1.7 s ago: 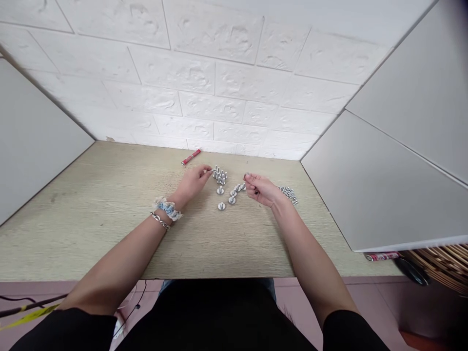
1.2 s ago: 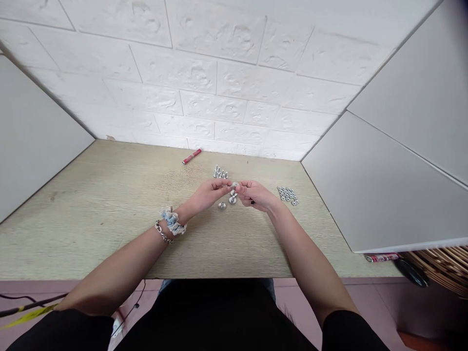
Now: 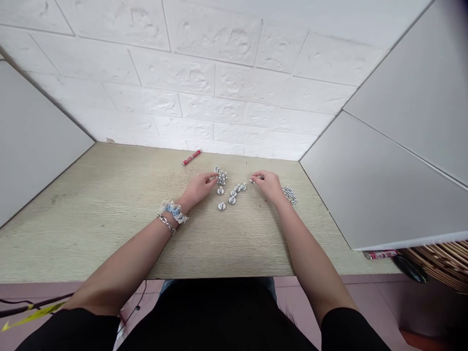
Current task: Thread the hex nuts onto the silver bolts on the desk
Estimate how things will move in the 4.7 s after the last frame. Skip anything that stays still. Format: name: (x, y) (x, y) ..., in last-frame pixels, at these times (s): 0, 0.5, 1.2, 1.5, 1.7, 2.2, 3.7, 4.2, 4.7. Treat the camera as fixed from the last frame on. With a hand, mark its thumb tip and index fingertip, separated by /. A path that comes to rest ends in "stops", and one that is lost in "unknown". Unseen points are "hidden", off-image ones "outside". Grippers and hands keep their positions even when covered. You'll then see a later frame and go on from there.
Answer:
silver bolt: hidden hidden (222, 181) (226, 186) (227, 187) (226, 190) (246, 178) (256, 178) (254, 181)
flat silver washer: hidden (261, 176) (249, 171) (231, 182) (230, 183) (229, 188) (244, 178) (256, 178) (254, 183)
left hand: (219, 180)/(220, 176) (221, 182)/(221, 180) (225, 183)/(221, 184) (230, 190)/(225, 191) (230, 191)/(223, 193) (229, 191)/(225, 192) (228, 186)/(223, 181) (223, 180)/(223, 179) (224, 181)/(225, 179)
right hand: (252, 178)/(251, 179) (258, 171)/(257, 170) (248, 169)/(250, 175) (232, 183)/(234, 190) (229, 185)/(233, 194) (229, 190)/(239, 197) (248, 175)/(248, 177) (260, 175)/(257, 177) (260, 173)/(259, 178)

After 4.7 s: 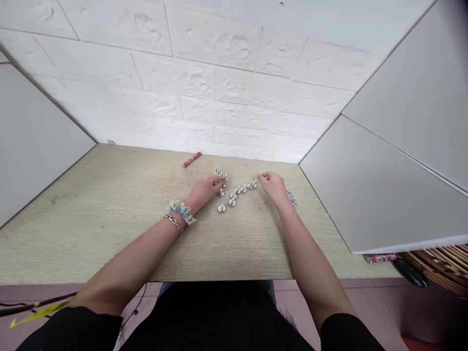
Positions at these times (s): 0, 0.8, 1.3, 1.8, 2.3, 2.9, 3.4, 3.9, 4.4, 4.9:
silver bolt: hidden hidden (219, 180) (227, 188) (227, 189) (227, 189) (226, 188) (230, 189) stops
flat silver washer: hidden (275, 170) (258, 170) (231, 187) (232, 188) (231, 188) (230, 186) (231, 188) (232, 188) (241, 182)
left hand: (224, 183)/(225, 181) (224, 186)/(223, 184) (224, 182)/(222, 181) (230, 190)/(230, 187) (231, 191)/(231, 190) (233, 192)/(232, 192) (232, 189)/(230, 189) (234, 193)/(233, 187) (233, 190)/(232, 191) (233, 193)/(231, 193)
right hand: (260, 176)/(259, 180) (273, 172)/(276, 169) (258, 169)/(255, 173) (232, 190)/(238, 196) (231, 189)/(240, 196) (231, 188)/(235, 191) (230, 184)/(229, 194) (231, 184)/(237, 194) (230, 184)/(233, 192) (230, 192)/(233, 192)

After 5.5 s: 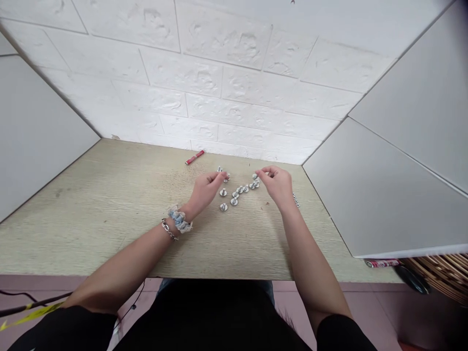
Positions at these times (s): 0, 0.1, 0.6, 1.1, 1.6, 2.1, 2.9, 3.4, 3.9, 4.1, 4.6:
silver bolt: (256, 175) (263, 176) (263, 183) (262, 184) (262, 184) hidden hidden hidden hidden hidden hidden
flat silver washer: (254, 175) (262, 177) (262, 185) (262, 186) (262, 186) hidden hidden hidden hidden hidden hidden
flat silver washer: hidden hidden hidden hidden (267, 169) (265, 165) (254, 170) (253, 170) (253, 170) stops
left hand: (226, 174)/(228, 182) (218, 170)/(224, 174) (211, 175)/(213, 167) (216, 173)/(219, 173) (220, 175)/(218, 179) (215, 173)/(218, 172) (214, 179)/(222, 175) (213, 180)/(222, 174) (212, 178)/(220, 174) (211, 178)/(218, 175) (214, 182)/(226, 177)
right hand: (256, 172)/(258, 176) (263, 172)/(265, 176) (265, 181)/(265, 184) unknown

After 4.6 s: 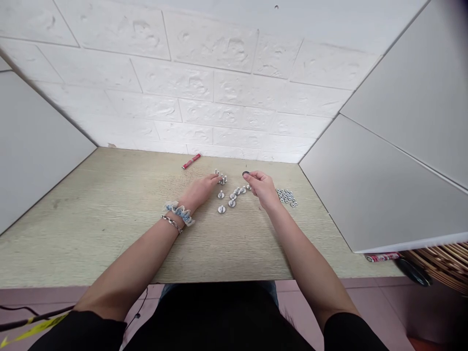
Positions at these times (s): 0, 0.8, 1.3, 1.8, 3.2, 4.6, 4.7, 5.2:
silver bolt: hidden (220, 181) (228, 183) (229, 186) (231, 186) (266, 184) (265, 184) hidden
flat silver washer: (246, 174) (244, 175) (240, 178) (232, 184) (233, 183) (265, 186) (264, 186) hidden
left hand: (211, 185)/(223, 179) (218, 187)/(224, 182) (224, 192)/(231, 186) (223, 193)/(232, 191) (224, 194)/(232, 190) (212, 181)/(213, 179) (213, 181)/(213, 179) (219, 186)/(219, 188)
right hand: (244, 174)/(247, 177) (243, 175)/(247, 179) (239, 180)/(241, 181) (235, 187)/(230, 186) (236, 184)/(231, 184) (268, 182)/(269, 185) (267, 180)/(269, 184) (265, 176)/(265, 177)

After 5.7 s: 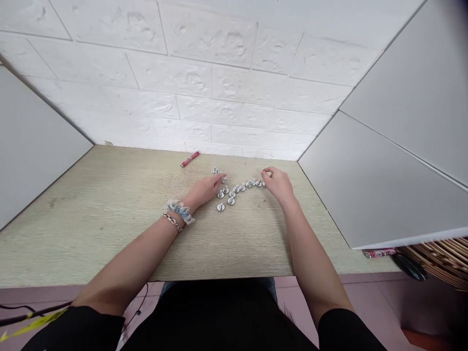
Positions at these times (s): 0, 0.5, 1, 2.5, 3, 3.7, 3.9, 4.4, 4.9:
flat silver washer: (268, 174) (258, 172) (232, 184) (218, 193) (217, 192) (219, 200) (217, 200) hidden hidden
left hand: (221, 181)/(225, 176) (223, 182)/(221, 181) (224, 192)/(230, 190) (219, 173)/(233, 180) (220, 177)/(230, 173) (219, 181)/(226, 181) (223, 182)/(227, 184) (229, 183)/(226, 190) (214, 183)/(212, 183)
right hand: (263, 173)/(262, 173) (256, 174)/(253, 173) (233, 183)/(234, 194) (227, 190)/(230, 189) (227, 191)/(225, 188) (230, 189)/(229, 189) (230, 190)/(228, 192) (227, 192)/(226, 194) (234, 186)/(231, 185)

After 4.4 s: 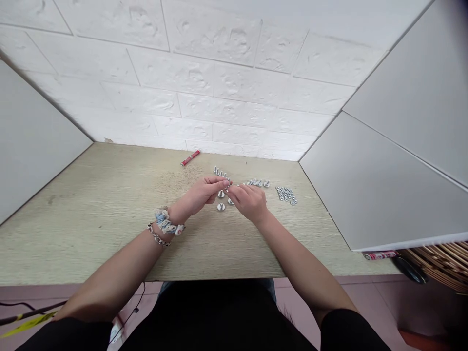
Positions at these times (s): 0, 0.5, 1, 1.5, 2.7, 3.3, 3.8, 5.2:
flat silver washer: hidden hidden hidden hidden (211, 202) (205, 194) stops
silver bolt: hidden (224, 175) (224, 175) (224, 174) (221, 184) (219, 179) (209, 197) (210, 198)
left hand: (230, 182)/(227, 190) (215, 182)/(212, 183) (214, 184)/(211, 185) (216, 185)/(211, 185) (219, 174)/(216, 182) (203, 164)/(215, 168) (200, 160)/(219, 165) (176, 157)/(210, 157)
right hand: (228, 191)/(227, 193) (235, 186)/(231, 185) (232, 173)/(230, 172) (227, 174)/(226, 177) (219, 184)/(216, 180) (218, 187)/(220, 187) (205, 201)/(209, 202) (204, 204)/(208, 199)

